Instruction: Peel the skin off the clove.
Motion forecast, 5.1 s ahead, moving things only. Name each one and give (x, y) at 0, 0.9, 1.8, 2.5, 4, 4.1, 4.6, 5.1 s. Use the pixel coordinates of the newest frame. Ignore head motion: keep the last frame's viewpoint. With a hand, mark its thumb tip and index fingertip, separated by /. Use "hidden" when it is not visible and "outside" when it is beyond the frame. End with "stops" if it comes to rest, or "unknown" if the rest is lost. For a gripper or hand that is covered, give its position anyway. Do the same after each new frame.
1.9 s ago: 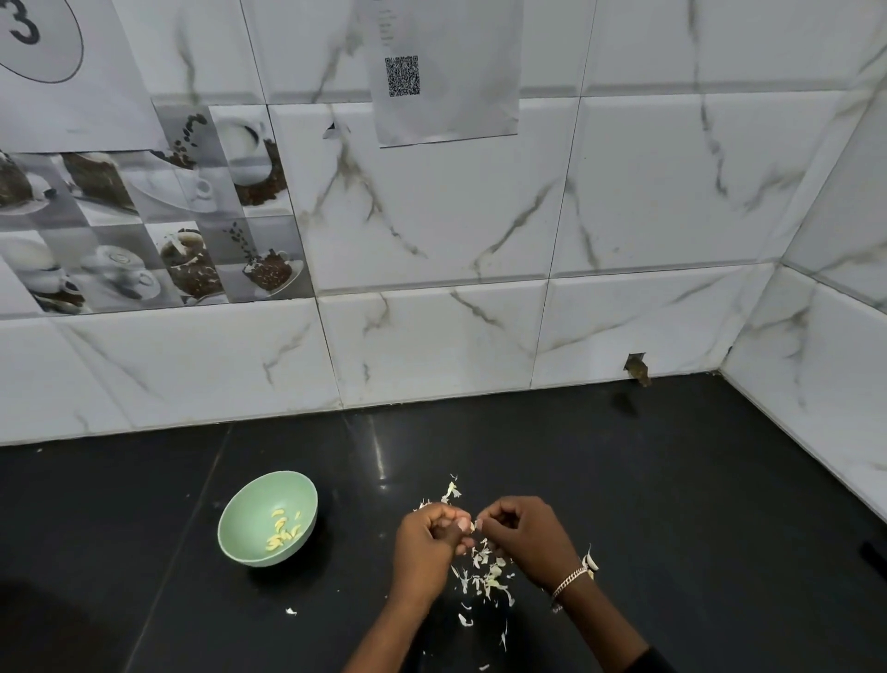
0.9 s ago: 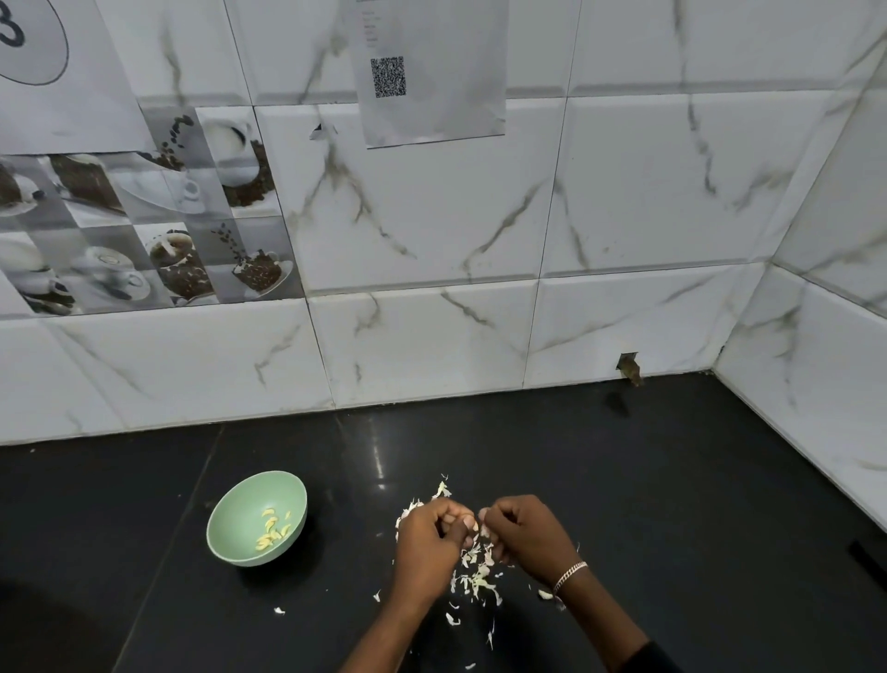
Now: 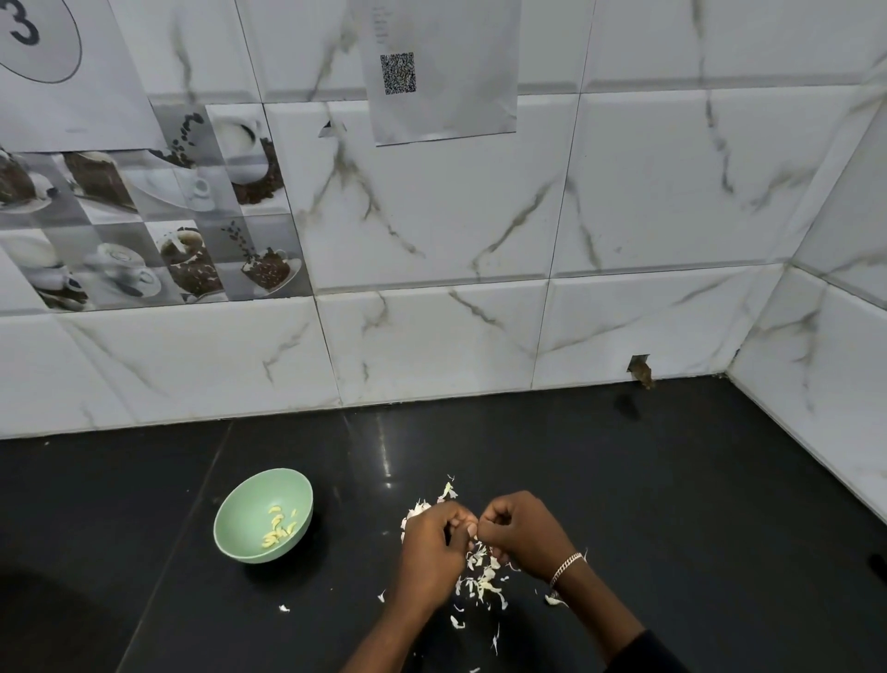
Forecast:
small garlic clove: (473, 527) (459, 513) (437, 512) (309, 501) hidden hidden hidden hidden
garlic clove with pointed tip: hidden hidden hidden hidden hidden hidden (584, 562) (518, 532)
left hand: (468, 524)/(478, 530) (456, 518)/(455, 514) (435, 515)/(438, 513) (322, 545)/(327, 543) (487, 542)/(493, 546) (490, 541)/(497, 545) (471, 536)/(479, 538) (492, 540)/(491, 535)
right hand: (472, 528)/(485, 541) (477, 534)/(488, 538) (436, 514)/(435, 521) (320, 500)/(315, 500) (600, 573)/(589, 573) (597, 575)/(593, 579) (588, 570)/(591, 579) (525, 541)/(526, 552)

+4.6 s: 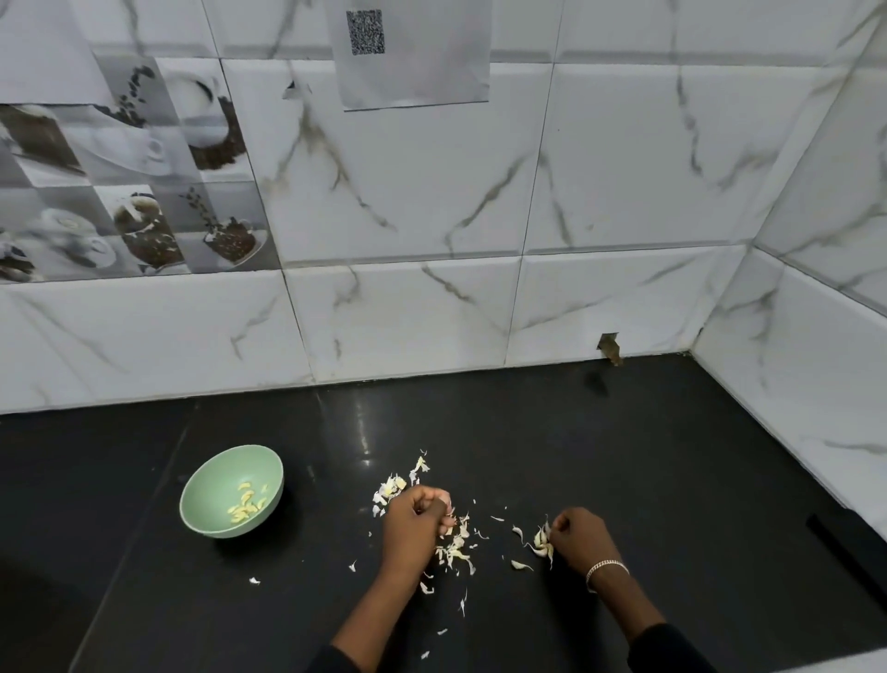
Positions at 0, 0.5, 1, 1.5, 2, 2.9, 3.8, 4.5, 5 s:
garlic clove with pointed tip: (549, 529) (485, 501) (434, 494) (437, 499) (436, 499) (437, 488) (428, 481) (423, 493) (436, 503)
left hand: (440, 506)/(448, 507) (460, 508)/(459, 504) (429, 497)/(435, 500) (425, 497)/(430, 504) (431, 502)/(436, 502) (433, 490)/(439, 484) (419, 473)/(430, 486) (419, 489)/(426, 498) (431, 495)/(434, 503)
right hand: (552, 536)/(555, 544) (492, 509)/(492, 520) (447, 501)/(447, 498) (446, 503)/(448, 505) (434, 502)/(452, 513) (450, 487)/(450, 501) (452, 493)/(450, 508) (473, 513)/(459, 513) (444, 501)/(440, 512)

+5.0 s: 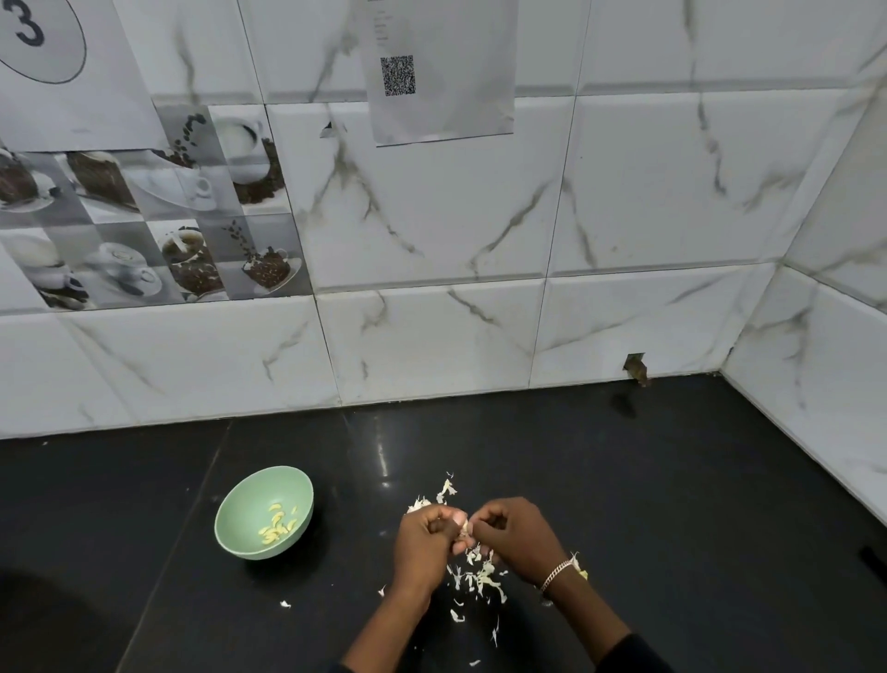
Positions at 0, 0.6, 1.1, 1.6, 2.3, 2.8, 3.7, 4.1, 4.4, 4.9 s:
garlic clove with pointed tip: (467, 527) (471, 522) (470, 518) (472, 515) (460, 517) (454, 519) (455, 521) (455, 519) (449, 512) (441, 517)
left hand: (461, 519)/(465, 527) (466, 523)/(474, 525) (466, 520)/(471, 522) (469, 516)/(480, 514) (448, 515)/(466, 508) (453, 519)/(454, 506) (454, 522)/(451, 509) (453, 521)/(443, 508) (446, 521)/(444, 510) (438, 523)/(439, 515)
right hand: (475, 526)/(472, 537) (470, 526)/(476, 541) (470, 525)/(480, 536) (471, 519)/(481, 533) (475, 518)/(479, 532) (483, 509)/(489, 527) (456, 530)/(447, 506) (459, 527)/(465, 524) (481, 512)/(477, 521) (476, 531)/(486, 538)

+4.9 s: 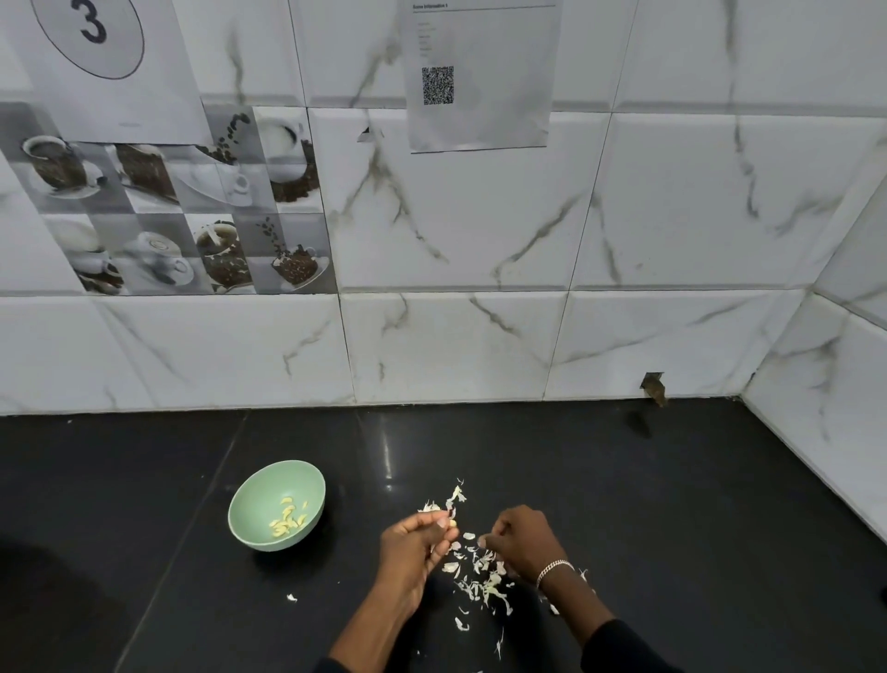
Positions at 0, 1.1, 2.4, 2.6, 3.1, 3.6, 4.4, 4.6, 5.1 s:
garlic clove with pointed tip: (452, 523) (340, 491) hidden hidden hidden hidden hidden hidden hidden
curved garlic clove: hidden hidden (558, 609) (558, 609) (558, 609) (541, 588) (470, 520) (472, 521) (476, 517)
left hand: (449, 529)/(450, 521) (325, 533)/(341, 532) (424, 512)/(433, 513) (466, 524)/(473, 523) (481, 534)/(488, 531) (486, 549)/(490, 550) (469, 524)/(468, 519) (469, 523)/(474, 523) (472, 521)/(478, 519)
right hand: (485, 541)/(496, 548) (349, 494)/(346, 489) (505, 508)/(502, 512) (565, 545)/(566, 551) (560, 597)/(568, 597) (552, 594)/(546, 598) (475, 524)/(481, 532) (474, 523)/(488, 535) (488, 518)/(486, 531)

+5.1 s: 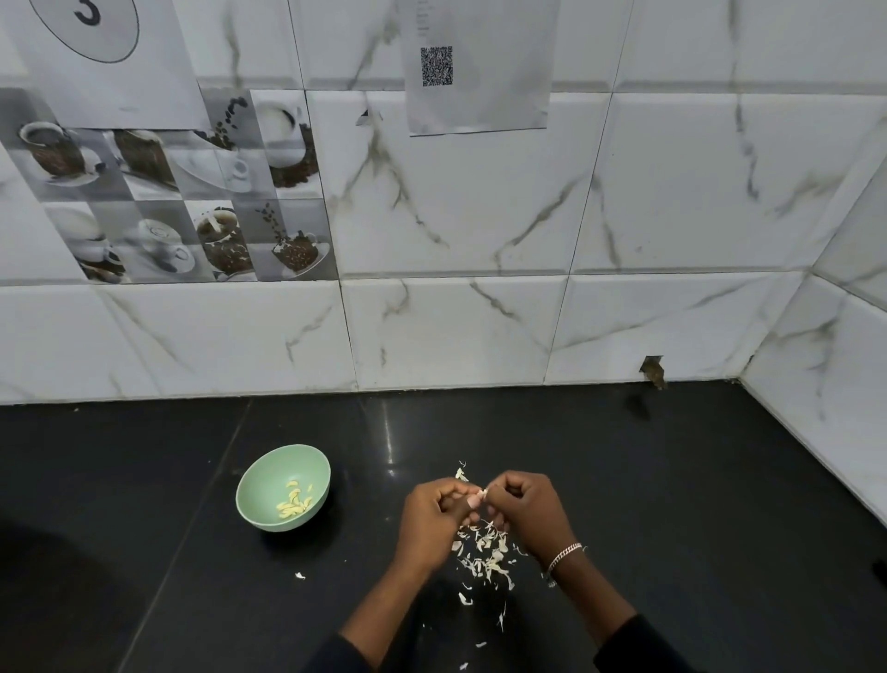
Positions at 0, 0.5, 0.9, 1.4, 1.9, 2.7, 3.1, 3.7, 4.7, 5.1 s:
right hand: (490, 496)/(488, 509) (489, 492)/(485, 506) (495, 494)/(496, 520) (483, 484)/(480, 489) (482, 488)/(479, 491) (479, 488)/(477, 493) (483, 484)/(479, 491) (481, 483)/(486, 489) (488, 485)/(490, 497) (487, 488)/(486, 497)

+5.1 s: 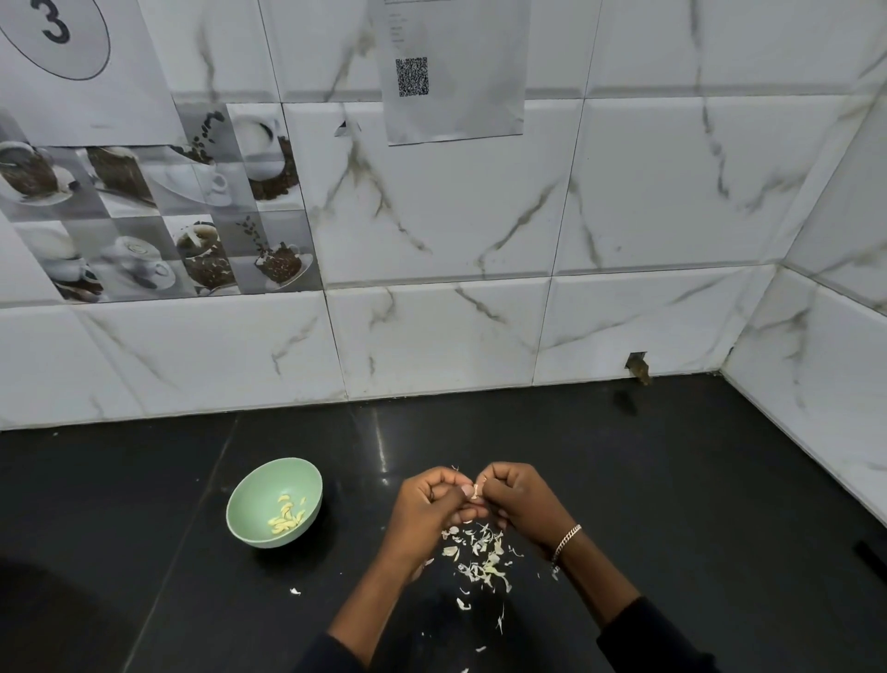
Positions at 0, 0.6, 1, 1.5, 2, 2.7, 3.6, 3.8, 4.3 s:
left hand: (467, 489)/(471, 489) (469, 491)/(472, 488) (469, 492)/(472, 490) (465, 495)/(471, 491) (458, 487)/(460, 478) (470, 494)/(475, 487) (464, 483)/(465, 471) (465, 483)/(459, 469) (467, 481)/(457, 465)
right hand: (480, 491)/(480, 500) (484, 487)/(484, 498) (485, 486)/(483, 495) (487, 490)/(486, 499) (495, 488)/(503, 506) (477, 494)/(480, 499) (473, 484)/(477, 485) stops

